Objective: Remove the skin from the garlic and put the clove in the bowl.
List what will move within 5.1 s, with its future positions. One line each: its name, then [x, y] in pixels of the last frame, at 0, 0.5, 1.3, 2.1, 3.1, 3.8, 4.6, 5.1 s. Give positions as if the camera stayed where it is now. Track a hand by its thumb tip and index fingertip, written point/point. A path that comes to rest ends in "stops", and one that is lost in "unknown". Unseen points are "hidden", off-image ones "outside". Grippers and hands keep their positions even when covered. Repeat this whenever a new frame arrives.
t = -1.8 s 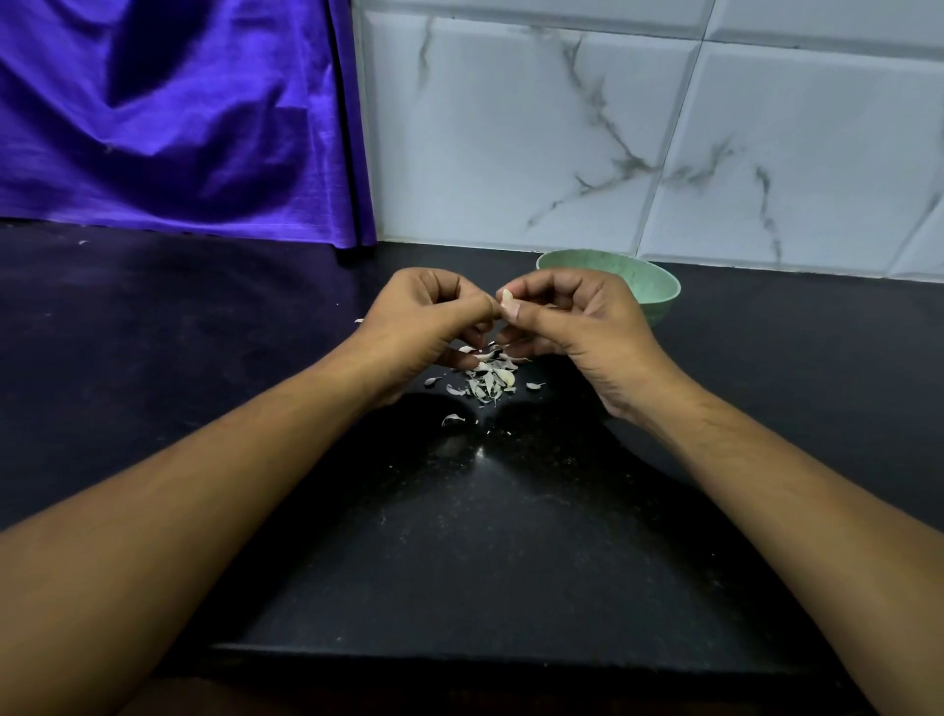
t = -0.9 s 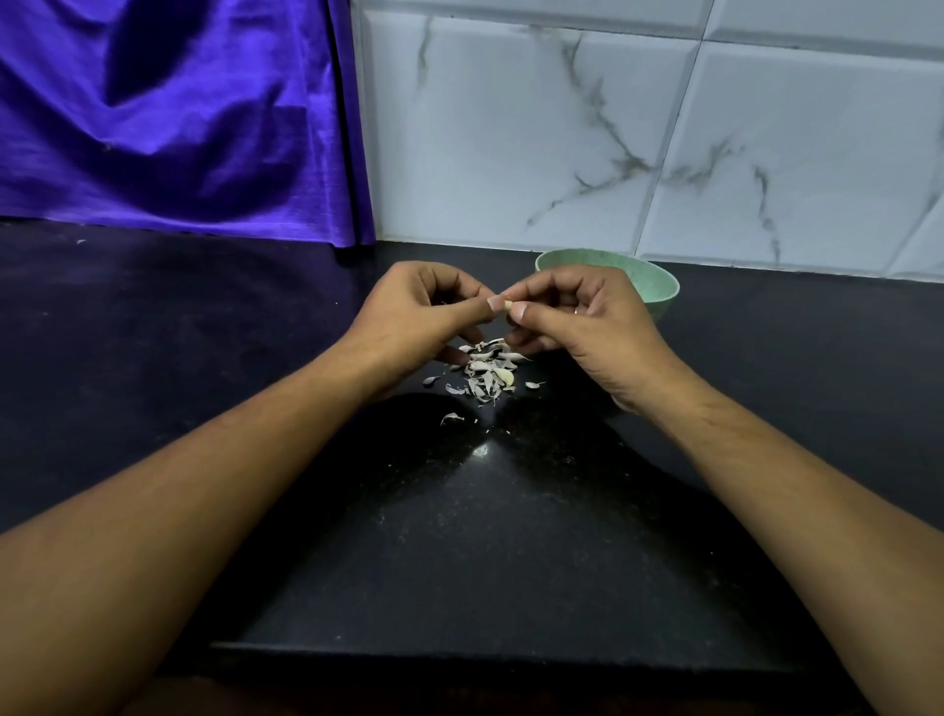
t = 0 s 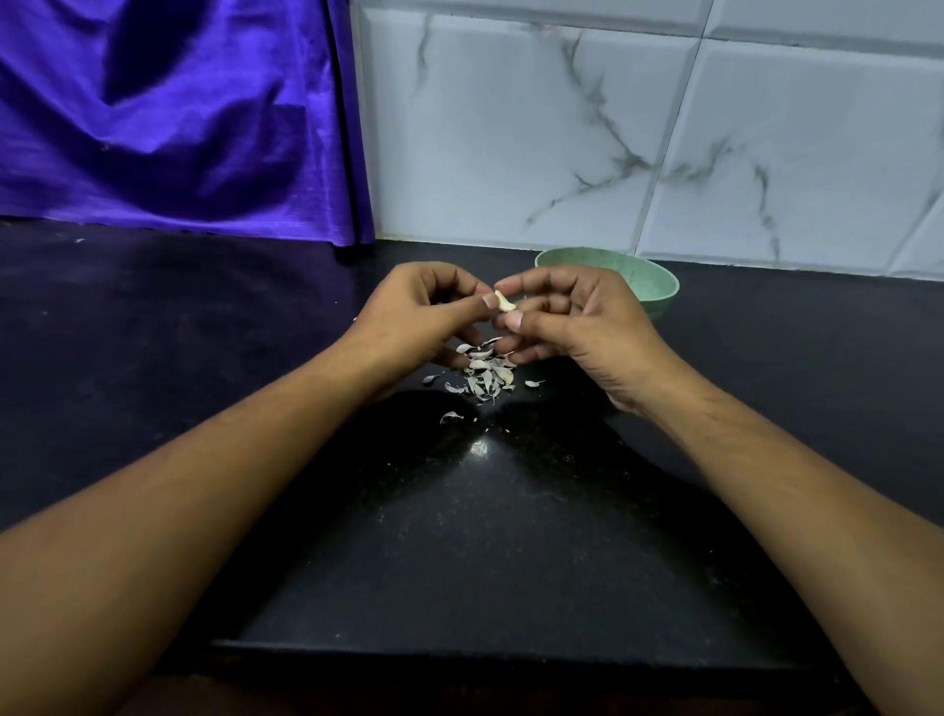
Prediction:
garlic clove: [504, 301] [511, 293] [508, 294] [506, 306] [533, 258] [512, 282] [503, 321] [506, 301]
left hand: [495, 303]/[492, 309] [499, 296]/[496, 293] [501, 304]/[498, 301] [494, 306]/[495, 315] [498, 318]/[494, 331] [503, 279]/[494, 303] [491, 310]/[489, 331] [492, 296]/[490, 317]
right hand: [509, 322]/[501, 297] [513, 305]/[513, 295] [513, 305]/[507, 287] [512, 318]/[515, 305] [533, 275]/[536, 260] [518, 297]/[512, 284] [510, 322]/[504, 315] [516, 305]/[506, 298]

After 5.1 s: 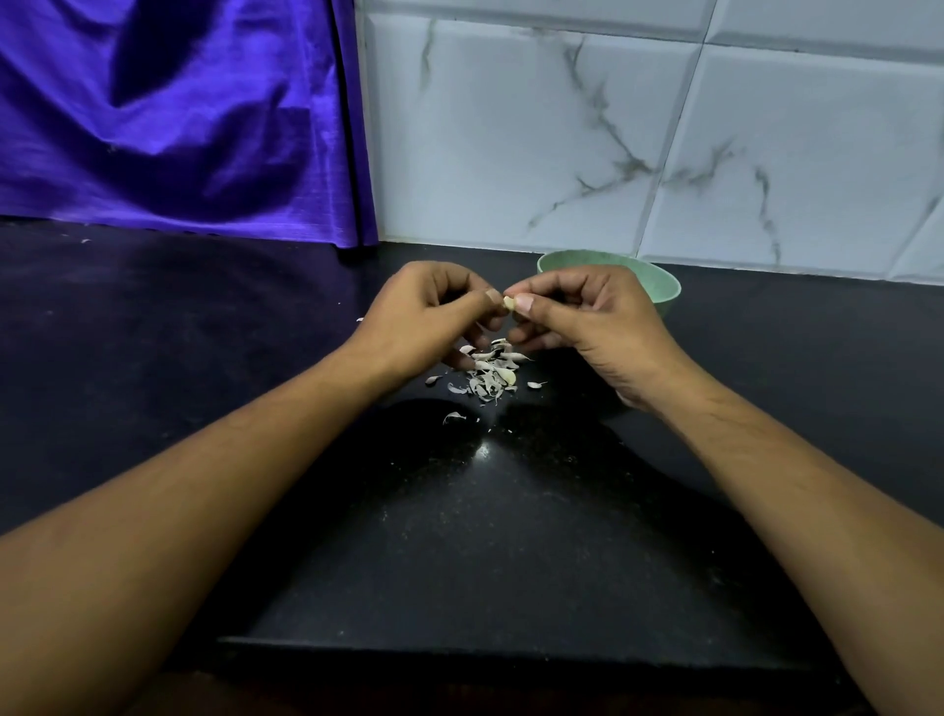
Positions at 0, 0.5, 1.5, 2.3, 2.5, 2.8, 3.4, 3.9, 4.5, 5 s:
garlic clove: [509, 303] [510, 307] [506, 320] [510, 299] [512, 302] [512, 305] [507, 307] [520, 285] [512, 292] [508, 300]
left hand: [495, 298]/[493, 319] [499, 308]/[500, 318] [492, 321]/[497, 333] [494, 297]/[500, 309] [509, 295]/[501, 316] [502, 307]/[502, 318] [501, 312]/[495, 323] [495, 303]/[486, 321] [504, 300]/[501, 302] [492, 302]/[492, 309]
right hand: [518, 306]/[509, 299] [523, 309]/[511, 301] [517, 322]/[508, 316] [513, 311]/[507, 295] [515, 315]/[512, 297] [514, 314]/[513, 298] [510, 318]/[509, 307] [525, 293]/[520, 284] [519, 305]/[514, 294] [514, 313]/[509, 305]

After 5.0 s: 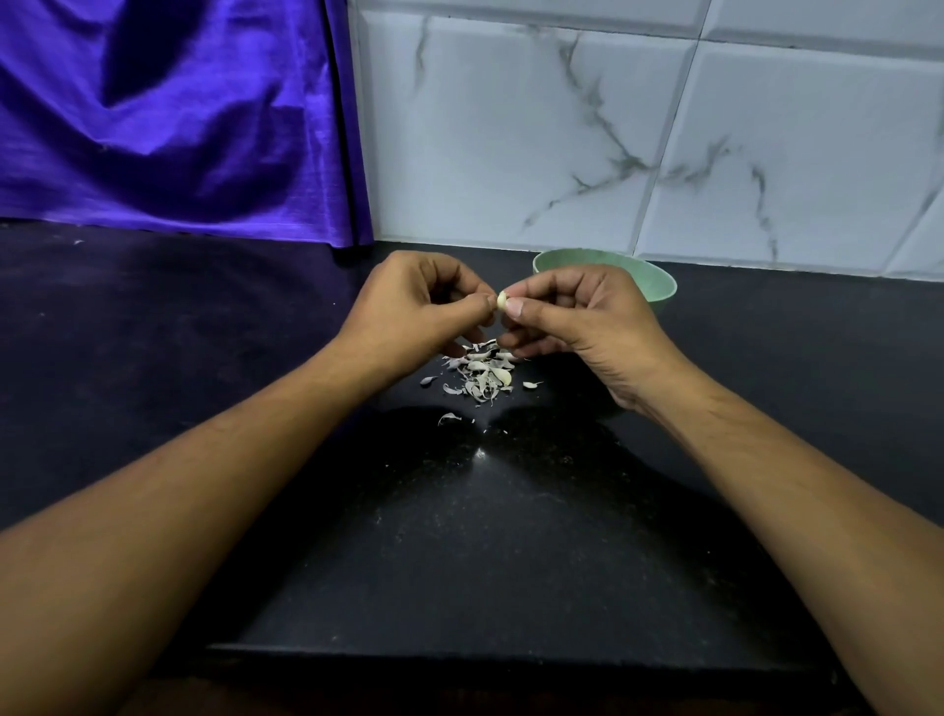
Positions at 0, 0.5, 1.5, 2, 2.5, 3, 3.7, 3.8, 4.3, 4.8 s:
garlic clove: [503, 300] [506, 293] [609, 255] hidden hidden hidden hidden hidden hidden hidden
garlic clove: [503, 378] [503, 378] [503, 378] [503, 378] [503, 378] [503, 370] [516, 362] [514, 345] [508, 325] [507, 297]
left hand: [487, 301]/[486, 309] [485, 297]/[484, 308] [496, 314]/[491, 320] [489, 301]/[474, 314] [483, 344]/[472, 343] [490, 352]/[488, 347] [478, 311]/[473, 316] [477, 308]/[461, 309] [504, 321]/[493, 329] [497, 309]/[498, 329]
right hand: [508, 312]/[504, 304] [512, 302]/[501, 296] [611, 256]/[616, 252] [560, 268]/[560, 267] [495, 389]/[499, 371] [503, 378]/[507, 373] [515, 366]/[516, 361] [514, 350]/[516, 341] [507, 334]/[504, 319] [510, 310]/[510, 288]

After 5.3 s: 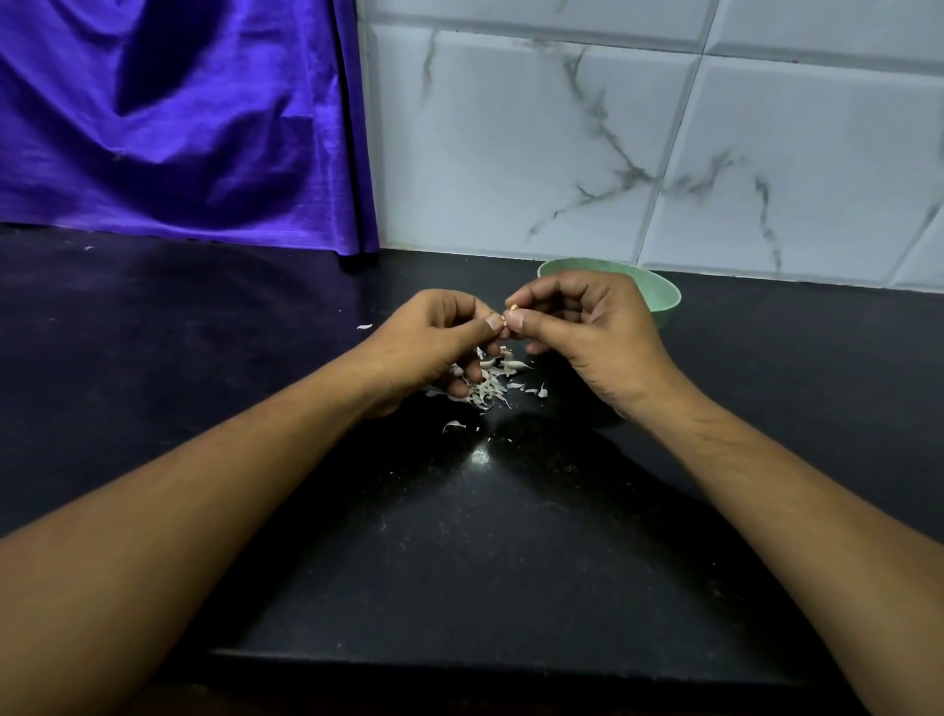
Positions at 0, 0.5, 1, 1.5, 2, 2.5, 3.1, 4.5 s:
garlic clove: [510, 313] [508, 312] [508, 316] [506, 326] [508, 326] [507, 323] [503, 328] [526, 287]
left hand: [503, 321]/[499, 343] [495, 311]/[493, 326] [499, 320]/[497, 328] [500, 327]/[500, 338] [505, 329]/[501, 334] [502, 326]/[500, 332] [496, 334]/[500, 342] [482, 317]/[493, 333]
right hand: [511, 318]/[513, 305] [512, 319]/[501, 304] [511, 323]/[507, 311] [510, 330]/[505, 320] [510, 339]/[507, 318] [511, 332]/[504, 318] [507, 338]/[501, 319] [531, 295]/[522, 280]

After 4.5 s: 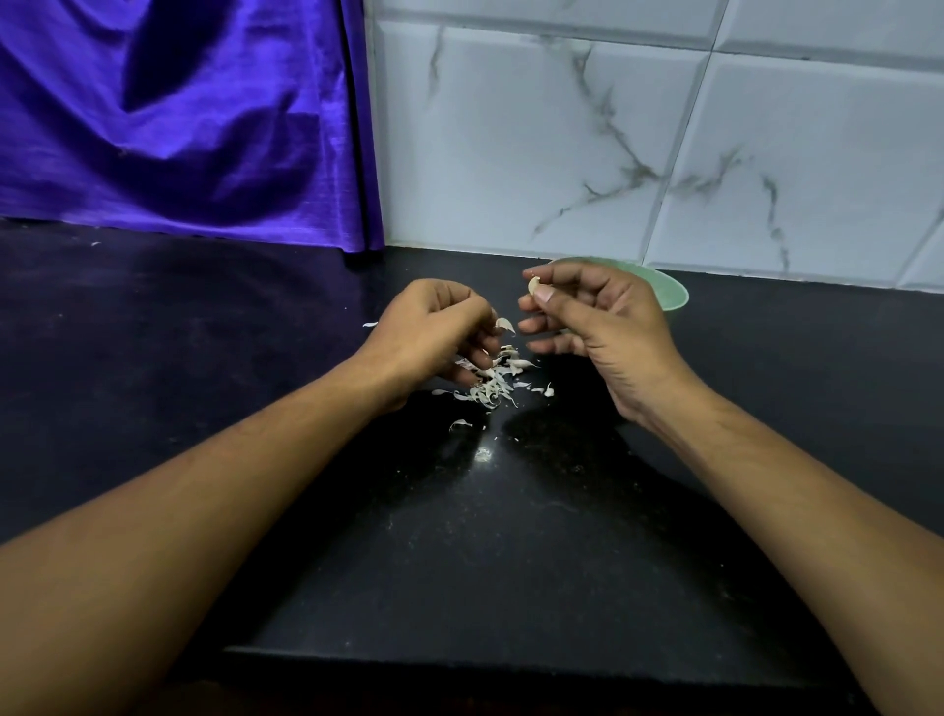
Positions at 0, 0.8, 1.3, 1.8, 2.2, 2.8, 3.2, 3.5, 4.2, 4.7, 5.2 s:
garlic clove: [534, 286] [517, 313] [514, 321] [511, 317] [517, 313] [511, 336] [510, 334] [518, 318] [522, 330] [518, 318] [514, 313]
left hand: [489, 316]/[499, 332] [509, 309]/[502, 320] [505, 320]/[502, 326] [499, 319]/[501, 322] [505, 319]/[507, 322] [503, 332]/[502, 338] [505, 336]/[501, 339] [505, 325]/[504, 330] [511, 328]/[512, 340] [511, 319]/[514, 334] [508, 317]/[509, 331]
right hand: [538, 294]/[529, 279] [520, 322]/[514, 310] [519, 325]/[518, 316] [518, 323]/[516, 316] [521, 320]/[522, 311] [520, 338]/[512, 330] [520, 337]/[514, 326] [524, 324]/[522, 312] [529, 327]/[524, 323] [524, 316]/[512, 317] [525, 313]/[513, 318]

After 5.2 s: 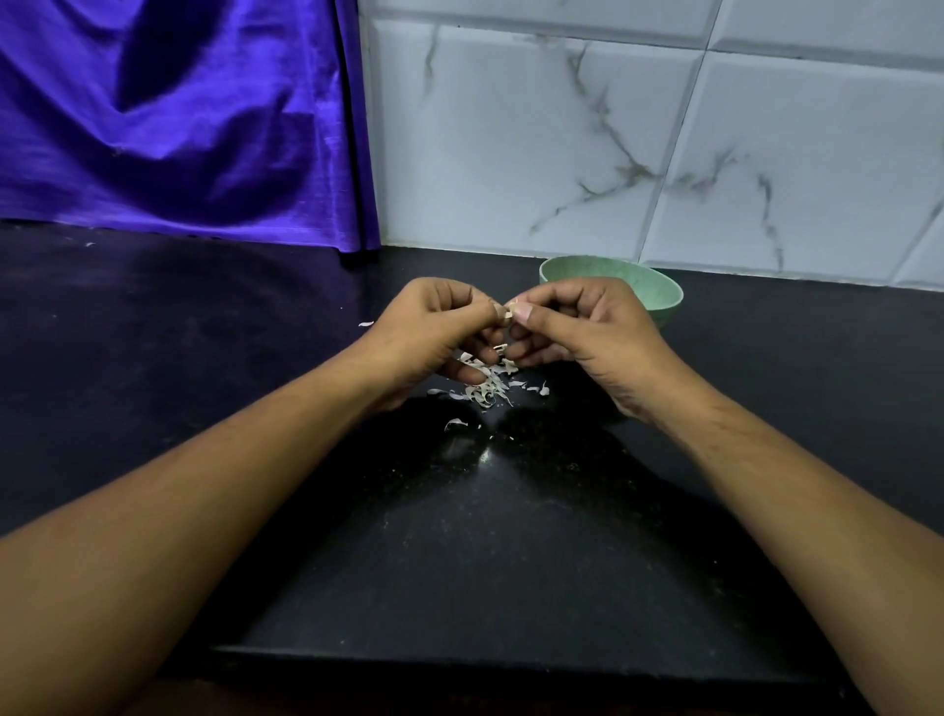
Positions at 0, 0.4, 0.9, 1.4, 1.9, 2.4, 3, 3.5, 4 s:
garlic clove: [509, 312] [547, 264] [538, 271] [523, 298] [523, 310] [518, 308] [519, 317] [516, 318] [510, 308]
right hand: [520, 312]/[508, 316] [552, 265]/[538, 268] [538, 287]/[530, 276] [520, 317]/[522, 297] [515, 325]/[515, 308] [521, 319]/[519, 304] [517, 324]/[512, 311] [520, 324]/[516, 312] [515, 317]/[508, 304]

